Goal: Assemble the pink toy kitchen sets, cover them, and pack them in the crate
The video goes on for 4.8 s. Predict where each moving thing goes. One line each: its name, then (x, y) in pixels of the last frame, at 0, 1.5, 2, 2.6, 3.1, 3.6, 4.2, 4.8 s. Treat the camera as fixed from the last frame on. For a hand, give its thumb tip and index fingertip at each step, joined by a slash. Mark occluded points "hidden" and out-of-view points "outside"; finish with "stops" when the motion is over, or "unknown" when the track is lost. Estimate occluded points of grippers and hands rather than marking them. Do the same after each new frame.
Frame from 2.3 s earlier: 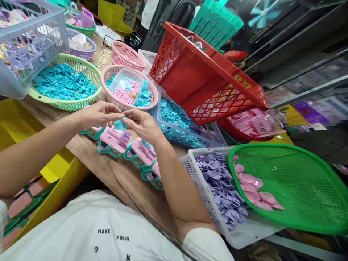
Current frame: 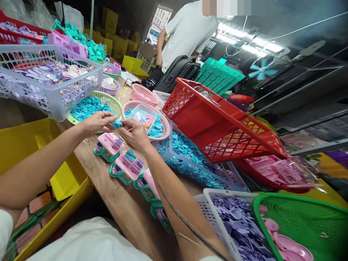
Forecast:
blue toy shelf piece: (117, 123) (113, 132) (114, 131) (114, 135) stops
left hand: (123, 119)/(117, 122) (112, 134)/(116, 132) (110, 134)/(116, 132) (108, 136)/(117, 133) (106, 136)/(116, 128) (97, 124)/(98, 121) (97, 109)/(100, 109) (100, 112)/(98, 112)
right hand: (118, 128)/(115, 124) (115, 134)/(116, 133) (115, 134)/(117, 133) (114, 136)/(115, 135) (114, 136)/(116, 135) (102, 124)/(98, 120) (104, 106)/(101, 104) (107, 121)/(105, 118)

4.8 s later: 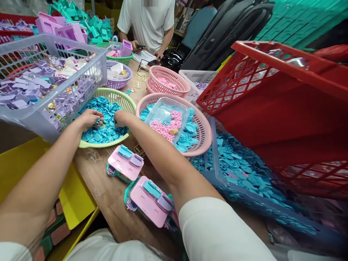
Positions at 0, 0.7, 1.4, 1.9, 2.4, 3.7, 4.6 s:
handful of blue round pieces: hidden hidden hidden hidden (109, 113) (125, 97) (126, 97)
left hand: (106, 118)/(103, 118) (107, 127)/(104, 125) (108, 128)/(104, 126) (111, 113)/(104, 115) (101, 98)/(109, 109) (115, 126)/(112, 121) (118, 121)/(120, 117)
right hand: (117, 127)/(113, 123) (114, 129)/(116, 126) (111, 128)/(110, 125) (109, 113)/(109, 112) (105, 110)/(108, 112) (120, 83)/(117, 92) (118, 88)/(117, 88)

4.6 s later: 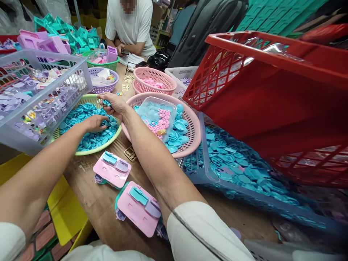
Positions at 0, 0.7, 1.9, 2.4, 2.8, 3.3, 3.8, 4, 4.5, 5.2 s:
handful of blue round pieces: (107, 104) (105, 105) (105, 104) (126, 94) outside outside stops
handful of blue round pieces: hidden hidden hidden (101, 105) (131, 157) outside outside stops
left hand: (106, 127)/(109, 123) (104, 127)/(104, 123) (114, 124)/(114, 123) (109, 106)/(105, 102) unknown
right hand: (99, 96)/(98, 96) (97, 97)/(96, 99) (95, 95)/(99, 98) (129, 80)/(120, 92) outside outside outside outside outside outside

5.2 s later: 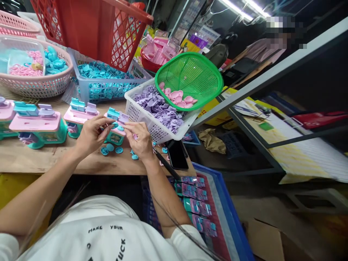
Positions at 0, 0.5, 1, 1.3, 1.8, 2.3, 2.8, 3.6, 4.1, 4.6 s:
blue round toy burner: hidden hidden hidden hidden hidden hidden hidden hidden (110, 146) (92, 120)
left hand: (113, 125)/(117, 124) (119, 123)/(125, 124) (119, 123)/(124, 124) (120, 124)/(123, 126) (116, 130)/(123, 129) (124, 153)/(127, 154) (98, 131)/(86, 107) (104, 137)/(98, 123) (105, 149)/(111, 140) (92, 118)/(97, 117)
right hand: (124, 129)/(119, 127) (127, 124)/(122, 122) (126, 125)/(121, 124) (126, 126)/(122, 124) (126, 130)/(121, 129) (134, 156)/(133, 158) (89, 116)/(91, 118) (89, 118)/(92, 120) (111, 151)/(111, 149) (97, 117)/(96, 116)

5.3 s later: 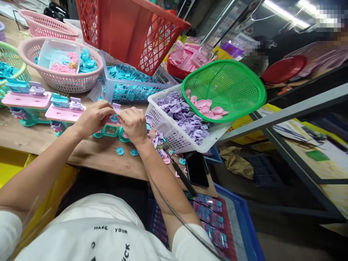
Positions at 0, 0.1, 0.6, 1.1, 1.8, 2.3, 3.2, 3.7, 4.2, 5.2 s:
blue round toy burner: hidden hidden hidden hidden hidden (98, 133) (75, 120) (75, 121) (75, 120) (74, 118)
left hand: (111, 114)/(116, 116) (111, 117)/(116, 119) (109, 129)/(116, 127) (145, 157)/(146, 152) (150, 159)/(153, 157) (103, 141)/(97, 135) (71, 118)/(74, 118) (71, 119)/(75, 121) unknown
right hand: (115, 116)/(116, 117) (116, 118)/(115, 119) (118, 139)/(117, 134) (153, 162)/(153, 155) (156, 155)/(152, 150) (105, 133)/(110, 130) (77, 117)/(78, 121) (76, 119)/(76, 121) (112, 152)/(113, 150) (75, 116)/(73, 116)

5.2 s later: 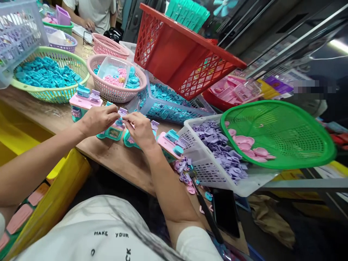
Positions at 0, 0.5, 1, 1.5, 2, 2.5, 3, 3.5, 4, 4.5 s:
blue round toy burner: hidden hidden hidden hidden hidden (143, 150) (95, 126) (84, 94) (90, 100) (90, 102)
left hand: (118, 117)/(118, 119) (116, 121)/(120, 121) (118, 121)/(122, 119) (117, 125)/(122, 123) (129, 151)/(137, 149) (135, 140)/(135, 146) (96, 116)/(101, 118) (96, 103)/(94, 92) (92, 108)/(90, 98) (82, 102)/(87, 101)
right hand: (122, 120)/(119, 120) (122, 121)/(118, 122) (125, 121)/(121, 122) (124, 123)/(120, 125) (160, 166)/(158, 164) (145, 148)/(141, 149) (96, 126)/(93, 126) (86, 100)/(87, 99) (91, 103)/(90, 104) (92, 102)/(93, 103)

